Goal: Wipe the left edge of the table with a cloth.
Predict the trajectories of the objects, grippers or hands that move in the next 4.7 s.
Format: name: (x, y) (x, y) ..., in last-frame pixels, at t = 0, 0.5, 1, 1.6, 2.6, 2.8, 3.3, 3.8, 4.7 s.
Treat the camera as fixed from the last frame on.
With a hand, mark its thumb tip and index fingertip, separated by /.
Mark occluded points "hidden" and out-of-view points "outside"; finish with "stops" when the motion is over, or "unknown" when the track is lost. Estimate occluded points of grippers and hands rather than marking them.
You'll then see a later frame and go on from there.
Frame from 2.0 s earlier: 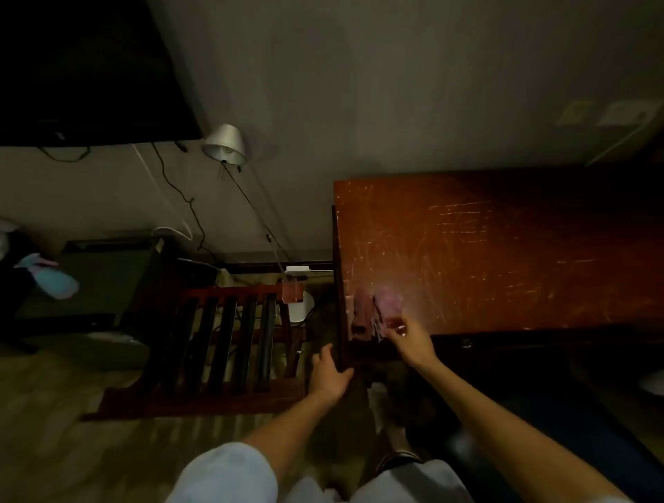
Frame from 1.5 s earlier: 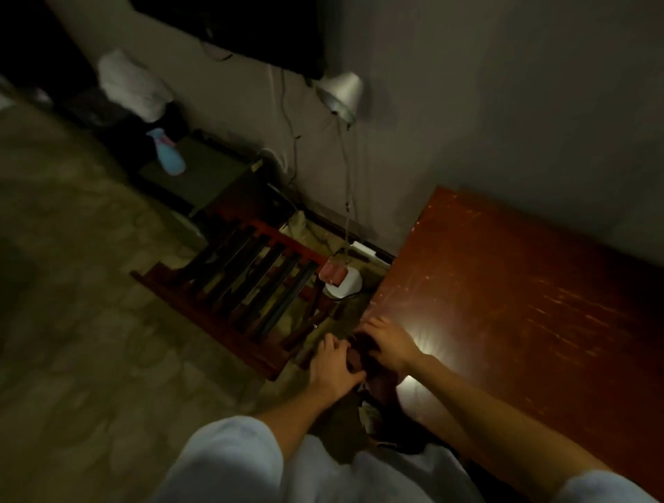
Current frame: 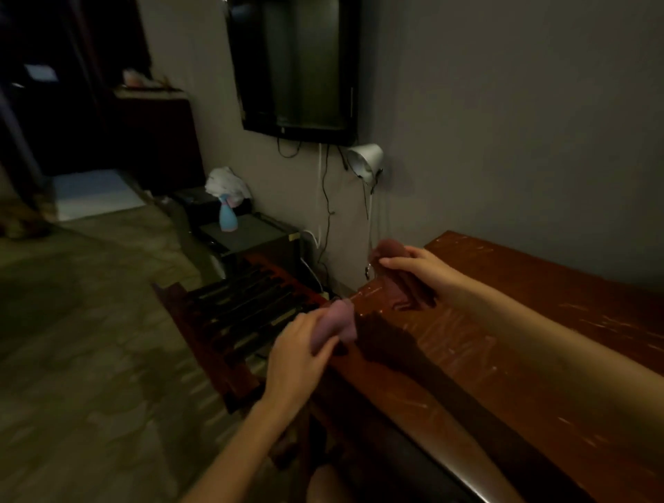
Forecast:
pink cloth: (334, 325) (281, 335) (268, 329) (272, 324) (260, 327) (265, 331) (262, 338) (288, 316) (265, 315)
dark reddish-brown sandpaper: (399, 276) (375, 287) (343, 292) (307, 342) (323, 312) (327, 333) (335, 313) (318, 321) (336, 306)
left hand: (341, 338)/(334, 310) (284, 345)/(280, 326) (262, 327)/(263, 348) (267, 331)/(269, 338) (256, 336)/(249, 328) (264, 339)/(255, 332) (277, 353)/(249, 326) (299, 325)/(279, 309) (269, 328)/(251, 309)
right hand: (378, 264)/(382, 261) (370, 301)/(375, 287) (343, 299)/(340, 286) (296, 346)/(299, 325) (323, 310)/(325, 309) (323, 336)/(328, 324) (337, 306)/(338, 295) (317, 318)/(318, 303) (341, 300)/(341, 290)

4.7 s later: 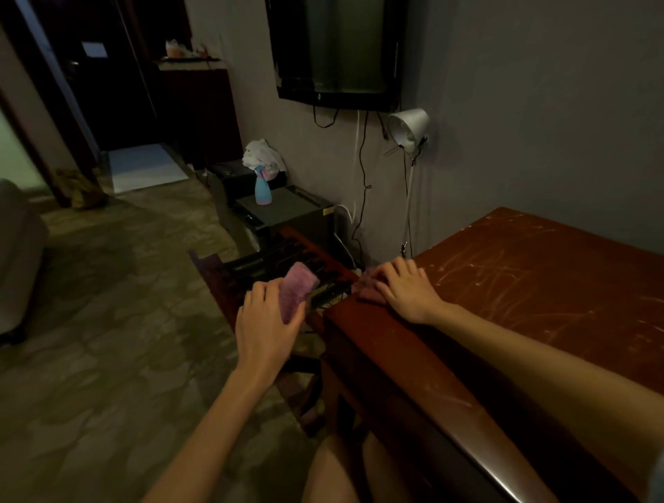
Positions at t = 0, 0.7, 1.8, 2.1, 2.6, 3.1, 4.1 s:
pink cloth: (297, 289) (291, 300) (307, 302) (306, 305) (304, 304) (302, 309) (292, 312)
dark reddish-brown sandpaper: (370, 286) (376, 292) (380, 286) (394, 286) (376, 291) (354, 300) (371, 292)
left hand: (300, 303)/(283, 282) (298, 314)/(279, 295) (312, 315)/(295, 293) (310, 318)/(294, 295) (309, 319)/(292, 296) (307, 324)/(290, 302) (297, 327)/(280, 304)
right hand: (375, 280)/(376, 269) (377, 287)/(379, 273) (372, 288)/(366, 270) (386, 288)/(381, 268) (367, 295)/(364, 275) (346, 305)/(339, 287) (360, 296)/(356, 277)

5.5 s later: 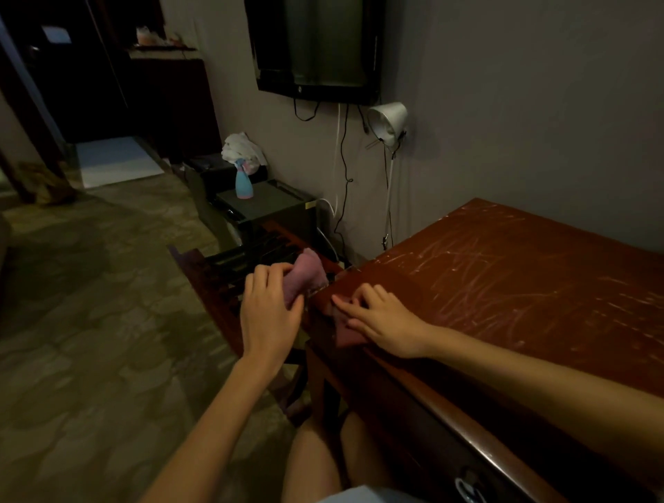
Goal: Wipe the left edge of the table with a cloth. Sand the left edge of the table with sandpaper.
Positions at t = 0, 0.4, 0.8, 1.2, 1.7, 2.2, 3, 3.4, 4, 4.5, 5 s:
pink cloth: (304, 277) (355, 290) (361, 299) (351, 292) (356, 298) (358, 297) (362, 309) stops
dark reddish-brown sandpaper: (347, 325) (369, 269) (371, 269) (373, 263) (372, 268) (389, 263) (398, 262) (371, 254) (389, 243) (395, 242) (404, 243)
left hand: (298, 298)/(288, 271) (337, 303)/(349, 274) (366, 317)/(358, 292) (381, 293)/(364, 264) (380, 295)/(360, 275) (375, 296)/(354, 281) (368, 254)/(354, 253) (364, 252)/(356, 248) (380, 234)/(373, 238) (390, 238)/(385, 248) (391, 234)/(386, 240)
right hand: (347, 316)/(331, 288) (361, 280)/(354, 256) (372, 264)/(366, 244) (374, 254)/(369, 239) (373, 262)/(362, 247) (390, 252)/(377, 241) (400, 255)/(400, 238) (366, 243)/(373, 247) (385, 234)/(391, 241) (389, 233)/(400, 241) (397, 232)/(406, 240)

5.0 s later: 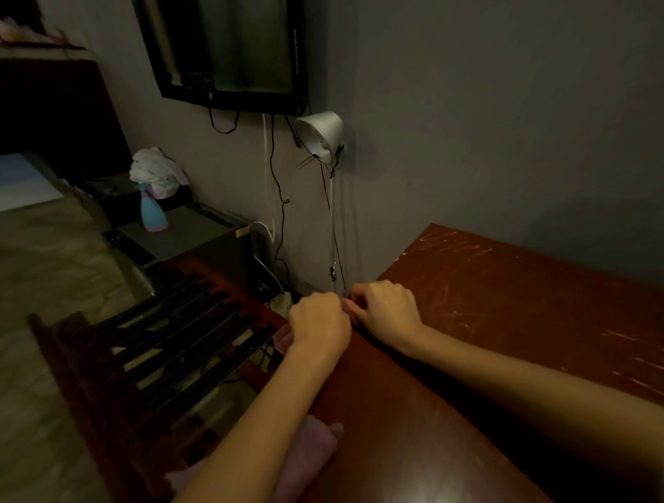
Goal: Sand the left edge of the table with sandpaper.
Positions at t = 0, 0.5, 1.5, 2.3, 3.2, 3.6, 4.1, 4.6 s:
dark reddish-brown sandpaper: (355, 309) (377, 299) (384, 278) (365, 281) (406, 254) (398, 249) (385, 263) (399, 261)
left hand: (337, 298)/(331, 305) (369, 295)/(363, 302) (375, 292)/(367, 301) (371, 294)/(363, 304) stops
right hand: (344, 294)/(357, 303) (375, 290)/(388, 301) (384, 267)/(391, 268) (358, 269)/(370, 276) (407, 243)/(416, 249) (398, 238)/(411, 246) (380, 251)/(393, 257) (399, 252)/(408, 252)

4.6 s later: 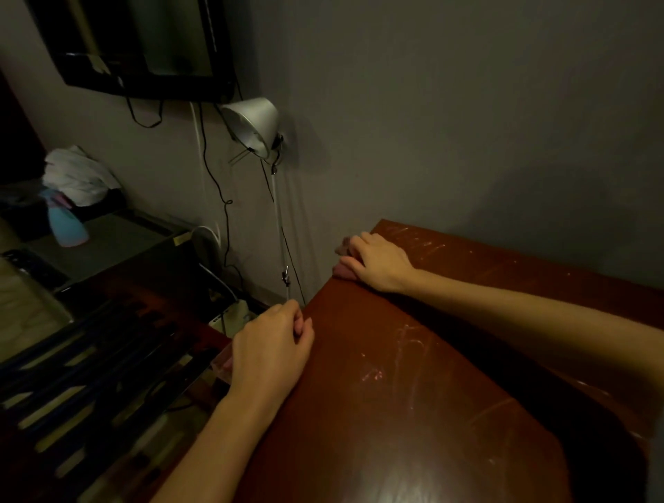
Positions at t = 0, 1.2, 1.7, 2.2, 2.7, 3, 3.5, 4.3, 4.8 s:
dark reddish-brown sandpaper: (345, 263) (354, 257) (390, 231) (372, 234) (354, 261) (416, 232) (383, 245) (420, 237) (408, 260)
right hand: (344, 254)/(355, 252) (356, 248)/(365, 243) (397, 225)/(407, 220) (375, 225)/(383, 219) (354, 251)/(360, 243) (422, 228)/(430, 224) (386, 237)/(393, 231) (414, 232)/(438, 228) (415, 253)/(415, 242)

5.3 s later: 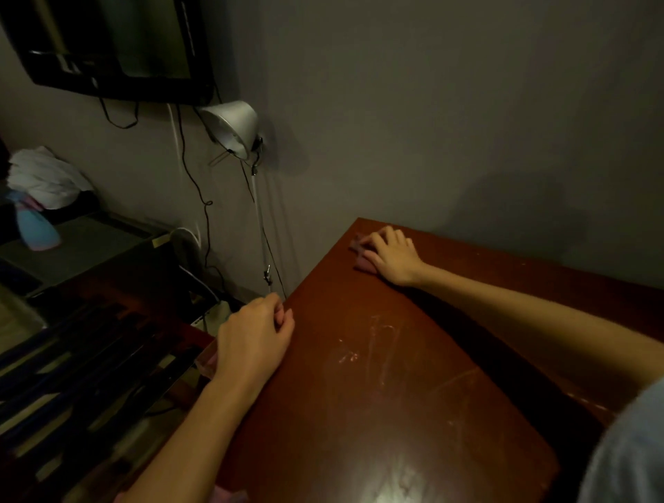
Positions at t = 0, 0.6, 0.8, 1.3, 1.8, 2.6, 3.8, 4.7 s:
dark reddish-brown sandpaper: (363, 255) (327, 255) (386, 259) (329, 267) (331, 250) (336, 287) (373, 318) (299, 314)
right hand: (366, 247)/(366, 239) (328, 246)/(330, 237) (390, 250)/(388, 239) (332, 257)/(333, 246) (332, 242)/(339, 235) (336, 277)/(326, 263) (370, 309)/(364, 290) (297, 304)/(296, 285)

